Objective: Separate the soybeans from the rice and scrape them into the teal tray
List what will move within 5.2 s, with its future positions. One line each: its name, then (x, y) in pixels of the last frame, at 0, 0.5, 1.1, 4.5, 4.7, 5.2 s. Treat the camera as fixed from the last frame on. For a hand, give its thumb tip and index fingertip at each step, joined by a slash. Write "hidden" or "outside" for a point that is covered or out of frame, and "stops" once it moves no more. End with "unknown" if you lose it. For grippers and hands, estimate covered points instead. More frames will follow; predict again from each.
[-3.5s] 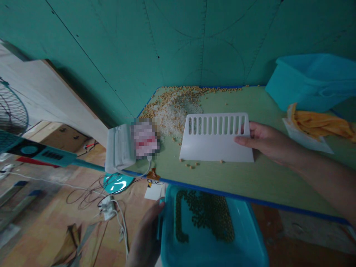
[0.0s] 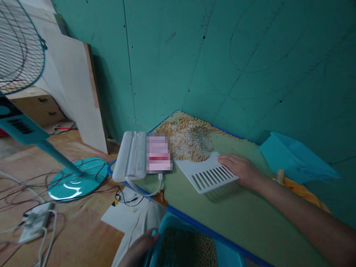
white slotted plastic scraper: (207, 171) (206, 163) (205, 150) hidden hidden (242, 228)
teal tray with soybeans: (195, 251) (194, 250) (193, 250) outside stops
right hand: (225, 168)/(217, 163) (224, 161)/(216, 157) (226, 152)/(214, 147) unknown

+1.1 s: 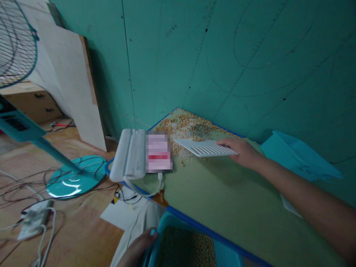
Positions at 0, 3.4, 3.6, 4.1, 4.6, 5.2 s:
white slotted plastic scraper: (206, 148) hidden hidden (245, 230) (218, 165) (217, 173)
teal tray with soybeans: (194, 251) outside outside outside (197, 266) outside
left hand: (157, 231)/(158, 236) (169, 236)/(174, 226) (170, 237)/(175, 226) (168, 237)/(174, 227) (158, 237)/(159, 229) (151, 241)/(160, 233)

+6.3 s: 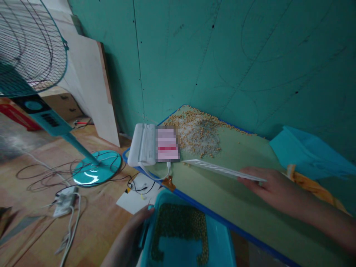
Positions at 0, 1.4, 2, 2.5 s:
white slotted plastic scraper: (221, 170) (235, 157) (233, 160) (236, 176)
teal tray with soybeans: (187, 234) (192, 234) (192, 234) (194, 236)
right hand: (242, 178)/(233, 180) (252, 166)/(245, 166) (250, 167)/(243, 167) (255, 183)/(245, 181)

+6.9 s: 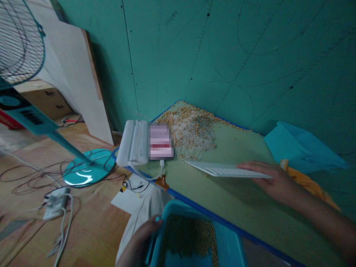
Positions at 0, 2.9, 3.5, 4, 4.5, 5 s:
white slotted plastic scraper: (227, 170) (267, 101) (222, 127) (220, 142) (215, 145) (215, 147)
teal tray with soybeans: (197, 243) hidden hidden outside (175, 244) (183, 239)
right hand: (251, 172)/(236, 168) (292, 108)/(282, 110) (242, 132)/(239, 134) (237, 144)/(231, 144) (231, 146)/(228, 145) (230, 148)/(228, 148)

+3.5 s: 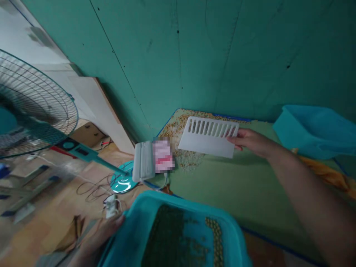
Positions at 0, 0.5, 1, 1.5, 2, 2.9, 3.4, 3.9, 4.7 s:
white slotted plastic scraper: (208, 137) (214, 148) (212, 150) (211, 152) (216, 154) (216, 157) (216, 149) (213, 151) (214, 165)
teal tray with soybeans: hidden (187, 254) (185, 235) (189, 232) (185, 231) (181, 235) (182, 236) (182, 240) (183, 239)
right hand: (225, 140)/(225, 140) (229, 147)/(225, 147) (225, 149)/(223, 148) (224, 152)/(224, 151) (227, 157)/(231, 156) (228, 159)/(232, 158) (229, 156)/(232, 154) (227, 161)/(228, 161) (228, 174)/(225, 174)

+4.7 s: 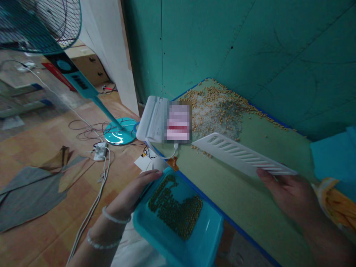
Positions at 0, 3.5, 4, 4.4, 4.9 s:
white slotted plastic scraper: (240, 156) hidden hidden (261, 141) (262, 134)
teal tray with soybeans: (179, 218) hidden (186, 222) (183, 213) (184, 215)

